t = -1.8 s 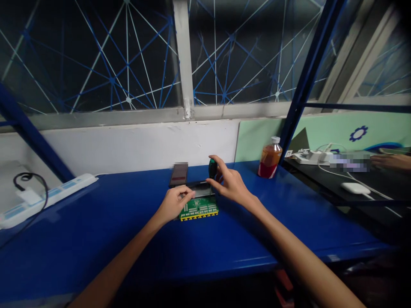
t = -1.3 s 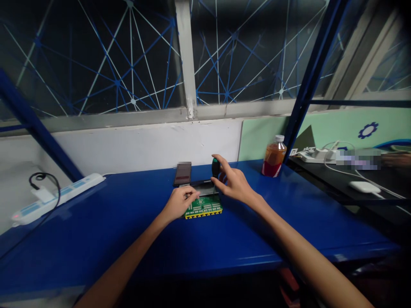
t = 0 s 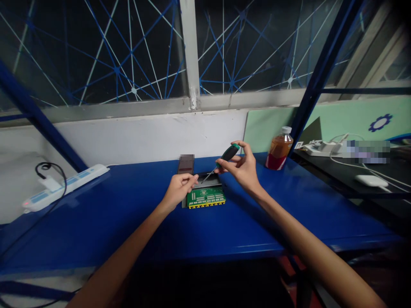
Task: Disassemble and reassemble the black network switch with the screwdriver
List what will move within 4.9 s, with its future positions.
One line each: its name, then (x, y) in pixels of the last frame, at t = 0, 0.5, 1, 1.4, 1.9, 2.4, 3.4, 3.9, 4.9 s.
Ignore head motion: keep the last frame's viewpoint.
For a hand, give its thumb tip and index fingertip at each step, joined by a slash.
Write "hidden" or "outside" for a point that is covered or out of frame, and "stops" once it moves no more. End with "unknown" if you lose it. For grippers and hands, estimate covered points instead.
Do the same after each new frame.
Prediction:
green and black screwdriver: (225, 158) (224, 160) (224, 159) (224, 158) (223, 160) (223, 158) (191, 161) stops
left hand: (199, 177)/(197, 185) (198, 174)/(196, 184) (198, 175)/(196, 184) (197, 174)/(196, 183) (196, 174)/(196, 182) (197, 173)/(201, 181) (192, 181)/(194, 176) (192, 184)/(195, 182) (193, 185)/(196, 183)
right hand: (221, 160)/(232, 143) (219, 161)/(230, 149) (221, 161)/(231, 149) (220, 160)/(230, 148) (218, 163)/(228, 149) (220, 161)/(230, 143) (190, 167)/(189, 145) (191, 171)/(189, 149) (193, 172)/(187, 149)

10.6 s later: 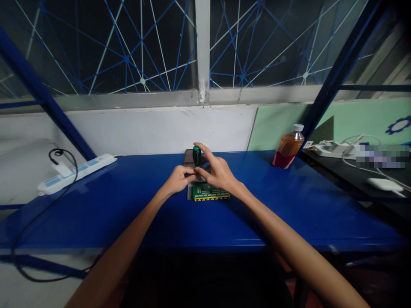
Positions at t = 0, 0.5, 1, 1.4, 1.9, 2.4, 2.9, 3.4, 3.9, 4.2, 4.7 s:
green and black screwdriver: (197, 157) (199, 158) (197, 159) (197, 158) (200, 158) (198, 158) (198, 158) (202, 157) (235, 147) (249, 165) (248, 168)
left hand: (200, 177)/(200, 181) (201, 176)/(201, 180) (200, 177)/(201, 178) (201, 178)/(201, 178) (201, 178)/(202, 179) (201, 178)/(201, 180) (201, 178)/(201, 180) (201, 179)/(203, 180) (209, 197)/(208, 183) (210, 208)/(211, 185) (210, 200)/(209, 186)
right hand: (202, 170)/(196, 144) (198, 169)/(198, 145) (198, 170)/(197, 145) (199, 169)/(197, 146) (200, 169)/(198, 146) (198, 171)/(197, 145) (201, 171)/(196, 145) (201, 170)/(199, 145) (230, 151)/(238, 133) (245, 168)/(245, 157) (241, 172)/(243, 162)

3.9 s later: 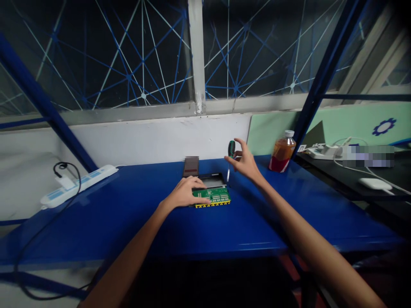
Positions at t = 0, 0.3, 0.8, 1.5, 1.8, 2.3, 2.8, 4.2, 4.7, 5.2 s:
green and black screwdriver: (231, 155) (245, 171) stops
network switch base with circuit board: (211, 197) (211, 197) (211, 195) (210, 187) (210, 186) (209, 187) (209, 187) (207, 185) stops
left hand: (210, 203)/(208, 190) (211, 215)/(211, 192) (211, 207)/(209, 193) (208, 188)/(207, 187) (208, 187)/(208, 188) (204, 187)/(208, 184) (200, 185)/(202, 184) (191, 190)/(184, 195) (191, 187)/(186, 193) (190, 185)/(187, 190)
right hand: (227, 158)/(234, 141) (243, 173)/(242, 163) (240, 178)/(241, 167) (240, 178)/(241, 171) (239, 176)/(241, 171) (227, 183)/(224, 182) (225, 183)/(223, 183) (225, 187)/(231, 190) stops

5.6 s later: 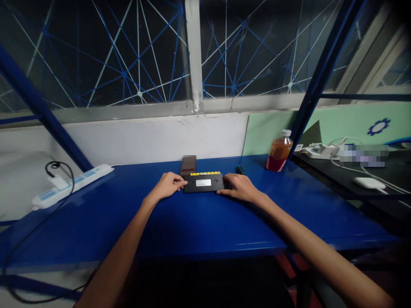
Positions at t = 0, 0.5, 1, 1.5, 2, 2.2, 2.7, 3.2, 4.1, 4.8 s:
left hand: (188, 183)/(184, 189) (188, 184)/(184, 188) (188, 184)/(184, 188) (190, 196)/(189, 180) (191, 191)/(190, 180) (189, 185)/(188, 176) (188, 197)/(189, 180) (191, 193)/(189, 180) (193, 196)/(191, 181) (187, 199)/(189, 181)
right hand: (218, 192)/(227, 186) (218, 191)/(227, 187) (218, 190)/(226, 186) (211, 195)/(213, 178) (212, 196)/(214, 177) stops

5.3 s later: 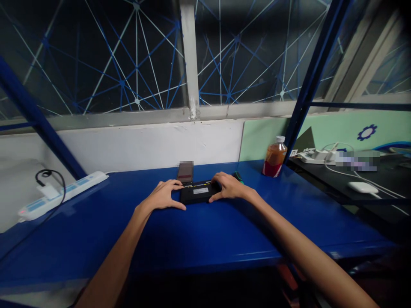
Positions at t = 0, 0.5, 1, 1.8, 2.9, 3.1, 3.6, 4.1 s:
left hand: (184, 207)/(187, 188) (185, 207)/(187, 187) (183, 206)/(185, 186) (183, 205)/(184, 189) (187, 204)/(187, 188) (189, 205)/(189, 188) stops

